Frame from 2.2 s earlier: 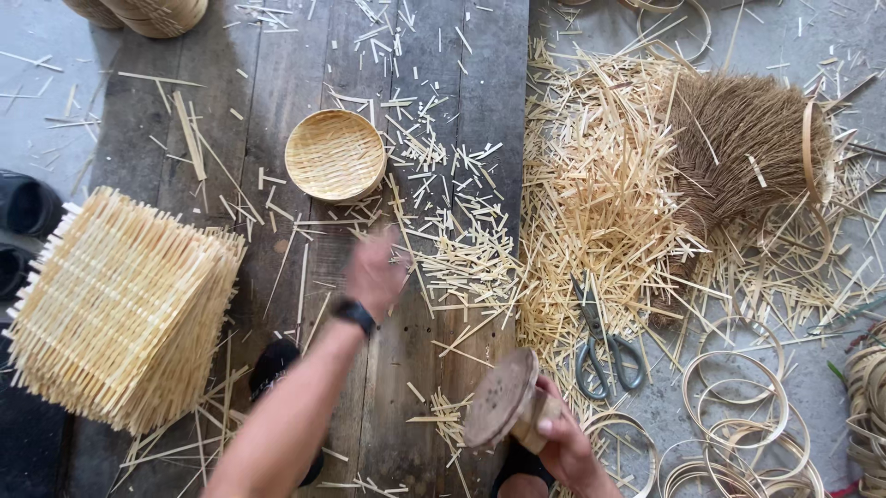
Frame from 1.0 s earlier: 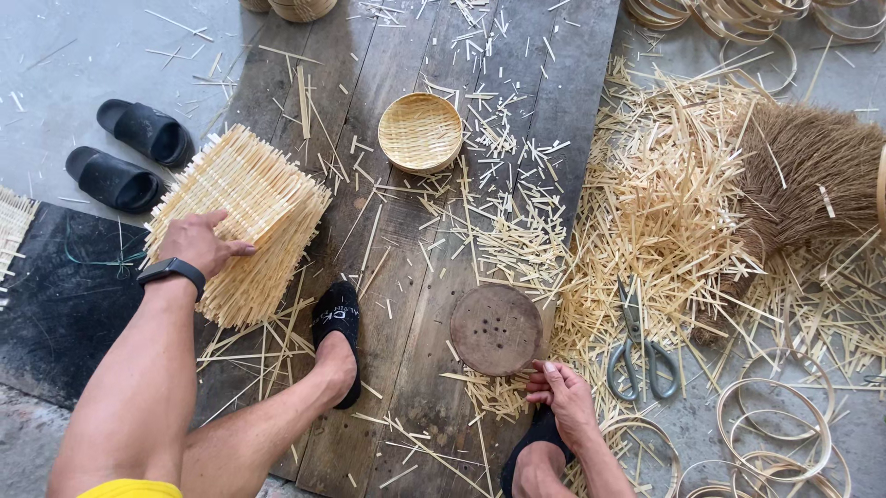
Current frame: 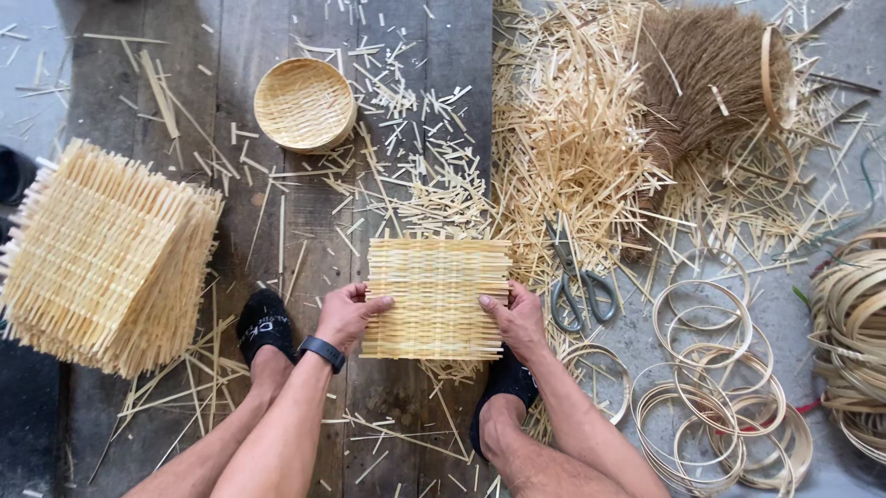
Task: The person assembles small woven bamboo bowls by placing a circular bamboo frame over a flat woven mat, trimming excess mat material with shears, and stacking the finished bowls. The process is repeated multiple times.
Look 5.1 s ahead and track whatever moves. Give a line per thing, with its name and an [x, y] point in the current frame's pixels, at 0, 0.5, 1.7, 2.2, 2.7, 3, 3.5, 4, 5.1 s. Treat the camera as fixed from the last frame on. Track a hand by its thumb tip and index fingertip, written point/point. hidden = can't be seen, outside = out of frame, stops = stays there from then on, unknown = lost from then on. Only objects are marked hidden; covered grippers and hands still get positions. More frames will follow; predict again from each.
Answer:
woven bamboo mat: [436, 299] [438, 282] [528, 325] stops
thin bamboo ring: hidden hidden [725, 327] [624, 311] [570, 241] [705, 271] [554, 277] hidden [482, 286]
left hand: [391, 299]/[381, 287] [394, 284]/[380, 270] [692, 398]/[701, 349] [549, 264]/[576, 269] [534, 241]/[559, 258] [603, 319]/[616, 320] [482, 244]/[485, 238] [438, 194]/[441, 207] [412, 204]/[404, 228]
right hand: [481, 297]/[483, 283] [609, 280]/[622, 275] [772, 359]/[753, 353] [756, 350]/[785, 324] [676, 395]/[709, 353] [625, 343]/[624, 321] [571, 339]/[581, 287] [495, 324]/[488, 291] [572, 242]/[543, 267]

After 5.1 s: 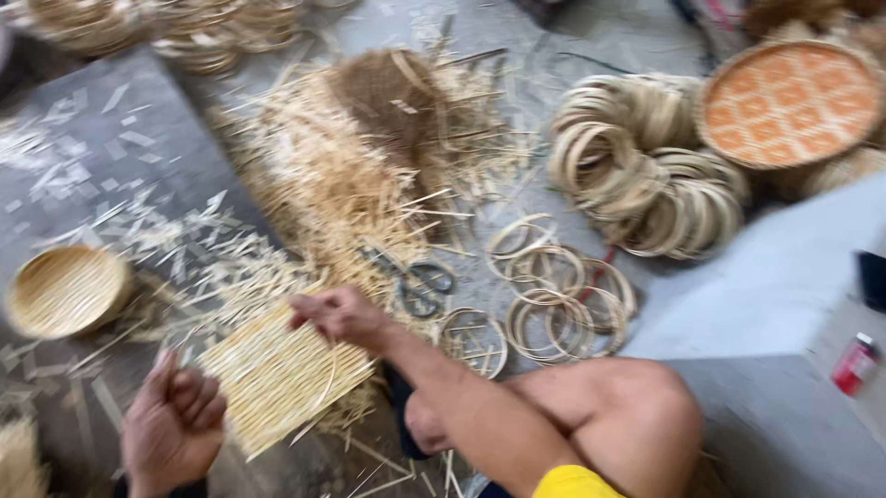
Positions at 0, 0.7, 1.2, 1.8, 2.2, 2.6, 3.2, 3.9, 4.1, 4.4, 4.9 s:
round wooden mold with block handle: hidden hidden hidden hidden hidden hidden hidden hidden [268, 342] [295, 375] [312, 360]
woven bamboo mat: [284, 371] [284, 371] [284, 371] [284, 371] [284, 371] [301, 360] [292, 373] [291, 373] [286, 343] [291, 367] [300, 352]
thin bamboo ring: [256, 380] [295, 367] [294, 371] [301, 373] [302, 378] [309, 367] [299, 373] [295, 374] [287, 344] [297, 373] [307, 361]
gray metal shears: [410, 279] [410, 279] [410, 279] [410, 279] [410, 279] [410, 279] [410, 279] [410, 279] [410, 279] [416, 293] [424, 320]
left hand: [163, 360]/[168, 383] [252, 391]/[243, 385] [250, 398]/[241, 393] [255, 400]/[245, 398] [259, 405]/[249, 403] [281, 343]/[282, 335] [275, 336]/[277, 336] [289, 351]/[271, 340] [292, 383]/[288, 369] [308, 406]/[287, 394] [338, 381]/[316, 333]
right hand: [294, 304]/[296, 333] [329, 332]/[327, 326] [327, 338]/[327, 331] [336, 339]/[337, 332] [333, 346]/[336, 335] [313, 425]/[276, 365] [274, 334]/[288, 332] [362, 283]/[373, 284] [420, 277]/[438, 275] [432, 313]/[437, 287] [414, 339]/[432, 331]

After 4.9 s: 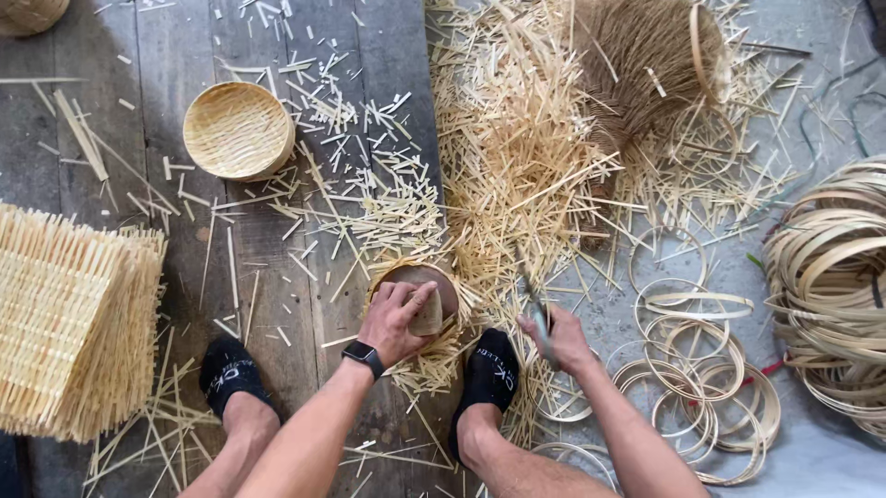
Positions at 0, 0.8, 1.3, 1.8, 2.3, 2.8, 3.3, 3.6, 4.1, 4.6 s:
round wooden mold with block handle: [418, 302] [414, 314] [416, 312] [419, 309] [411, 311] [410, 311] [406, 311] [411, 314] stops
woven bamboo mat: [414, 295] [409, 305] [409, 306] [409, 305] [406, 307] [403, 306] [401, 308] [407, 313] stops
thin bamboo ring: [414, 300] [409, 311] [409, 310] [409, 309] [407, 311] [403, 310] [402, 311] [407, 316] stops
gray metal shears: [537, 311] [472, 285] [478, 290] [479, 290] [485, 291] [485, 291] [478, 288] [482, 292] [488, 290] [492, 275]
left hand: [431, 332]/[436, 280] [419, 345]/[422, 276] [425, 333]/[398, 276] [414, 345]/[413, 283] [422, 347]/[412, 283] [418, 347]/[420, 289] [432, 336]/[392, 282] [425, 344]/[392, 282] [411, 351]/[412, 285] [407, 354]/[426, 298]
right hand: [518, 327]/[537, 325] [492, 297]/[509, 285] [500, 295]/[507, 286] [504, 295]/[511, 288] [508, 296]/[519, 292] [505, 296]/[517, 288] [497, 300]/[510, 287] [507, 295]/[512, 288] [511, 290]/[519, 288] [506, 288]/[527, 285]

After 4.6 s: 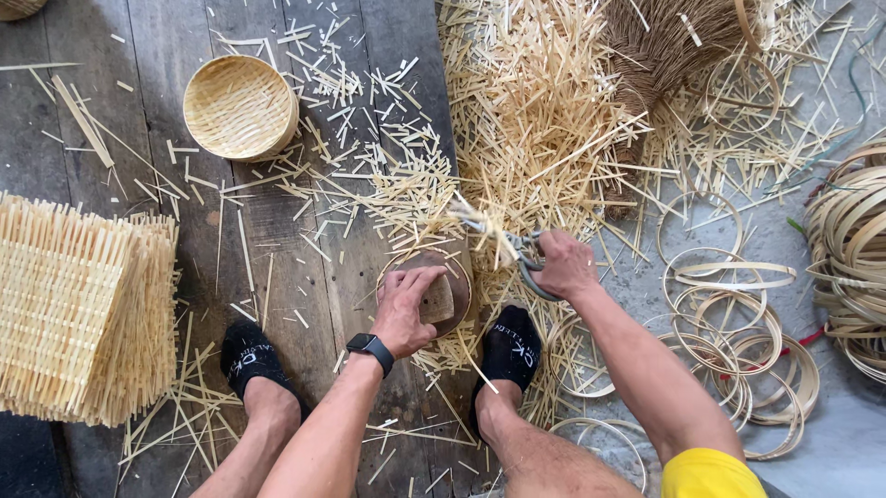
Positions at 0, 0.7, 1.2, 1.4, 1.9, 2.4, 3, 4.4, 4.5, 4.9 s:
round wooden mold with block handle: [431, 293] [435, 317] [432, 313] [431, 313] [429, 305] [423, 286] [445, 290] [480, 314] [476, 323] [478, 326]
woven bamboo mat: [426, 292] [435, 312] [433, 313] [431, 313] [429, 309] [423, 288] [431, 274] [378, 283] [379, 284] [391, 283]
thin bamboo ring: [426, 293] [435, 312] [433, 313] [431, 313] [429, 309] [423, 288] [431, 274] [378, 283] [379, 284] [391, 283]
gray metal shears: [509, 246] [545, 247] stops
left hand: [425, 329]/[442, 271] [433, 266]/[427, 264] [401, 257]/[394, 252] [391, 310]/[384, 305] [390, 312]/[389, 310] [412, 317]/[414, 314] [418, 272]/[418, 260] [350, 323]/[352, 312] [356, 329]/[349, 314] [364, 328]/[385, 312]
right hand: [523, 259]/[545, 256] [467, 295]/[466, 289] [472, 292]/[485, 281] [474, 304]/[477, 301] [474, 290]/[475, 291] [462, 297]/[464, 301] [436, 306]/[463, 287] [487, 325]/[493, 306] [484, 333]/[488, 310] [487, 331]/[487, 315]

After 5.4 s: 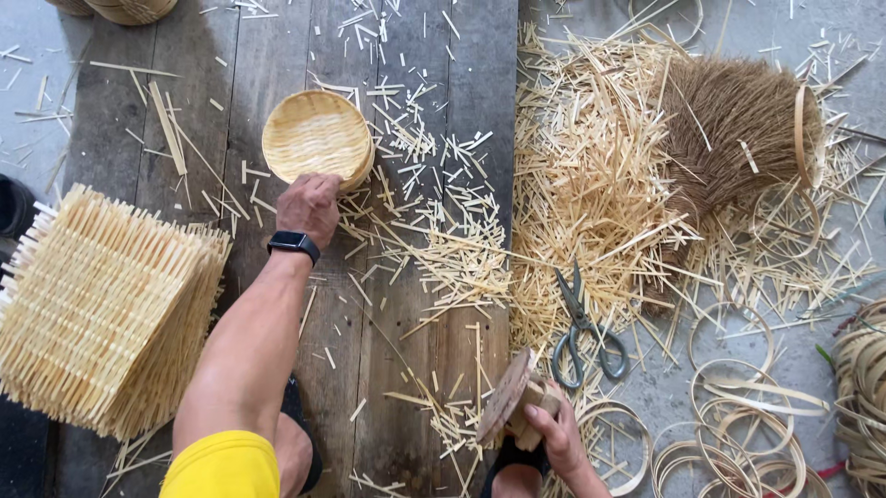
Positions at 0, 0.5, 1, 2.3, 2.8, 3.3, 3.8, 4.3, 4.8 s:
round wooden mold with block handle: [518, 403] [519, 400] [516, 404] [452, 354] hidden hidden hidden hidden hidden
woven bamboo mat: [317, 138] [318, 136] [331, 126] stops
thin bamboo ring: [317, 138] [318, 136] [331, 126] stops
woven bamboo mat: [94, 302] [94, 302] [94, 302] [55, 262] [458, 368] [462, 351] stops
thin bamboo ring: [768, 397] [768, 397] [768, 397] [768, 397] [768, 397] [768, 397] [799, 390] [680, 393] outside
left hand: [326, 186]/[339, 182] [332, 185]/[341, 178] [348, 193]/[341, 168] [59, 306]/[65, 290] [430, 399]/[415, 364] [403, 350]/[395, 330] [344, 311]/[311, 298] [577, 354]/[591, 332] [494, 354]/[525, 436]
right hand: [533, 411]/[525, 381] [533, 409]/[526, 381] [529, 413]/[530, 384] [533, 369]/[514, 368] [501, 366]/[504, 346] [522, 353]/[533, 335] [769, 374]/[775, 378] [580, 450]/[597, 436] outside/[528, 493]

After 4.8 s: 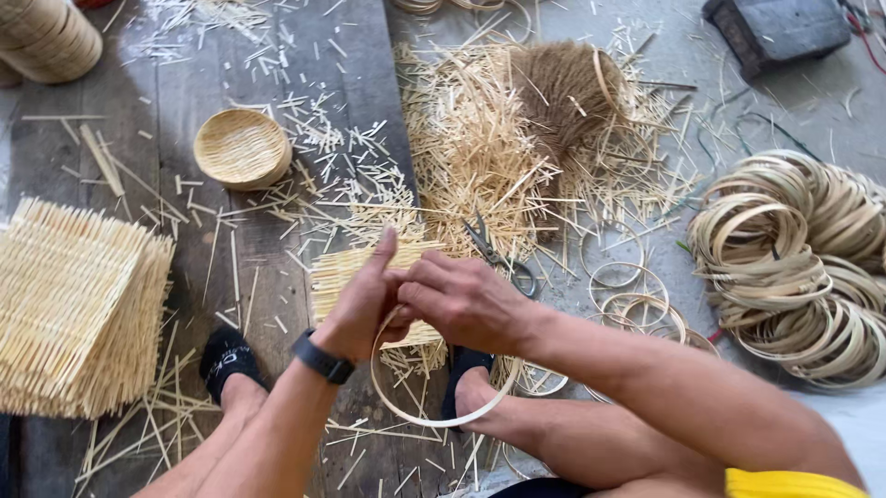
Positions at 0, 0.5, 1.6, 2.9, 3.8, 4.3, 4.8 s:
woven bamboo mat: [367, 290] [367, 290] [367, 290] [367, 290] [404, 285] [396, 304] [392, 271]
thin bamboo ring: [443, 360] [367, 272] [385, 299] [389, 305] [405, 299] [398, 308] [389, 273]
left hand: [382, 236]/[416, 289] [297, 246]/[326, 254] [343, 302]/[337, 297] [349, 316]/[343, 309] [383, 264]/[385, 261] [383, 265]/[384, 269] [383, 315]/[382, 307]
right hand: [400, 315]/[412, 298] [454, 214]/[427, 238] [426, 288]/[428, 280] [427, 288]/[431, 283] [394, 344]/[383, 295] [403, 265]/[413, 290] [535, 268]/[542, 258]

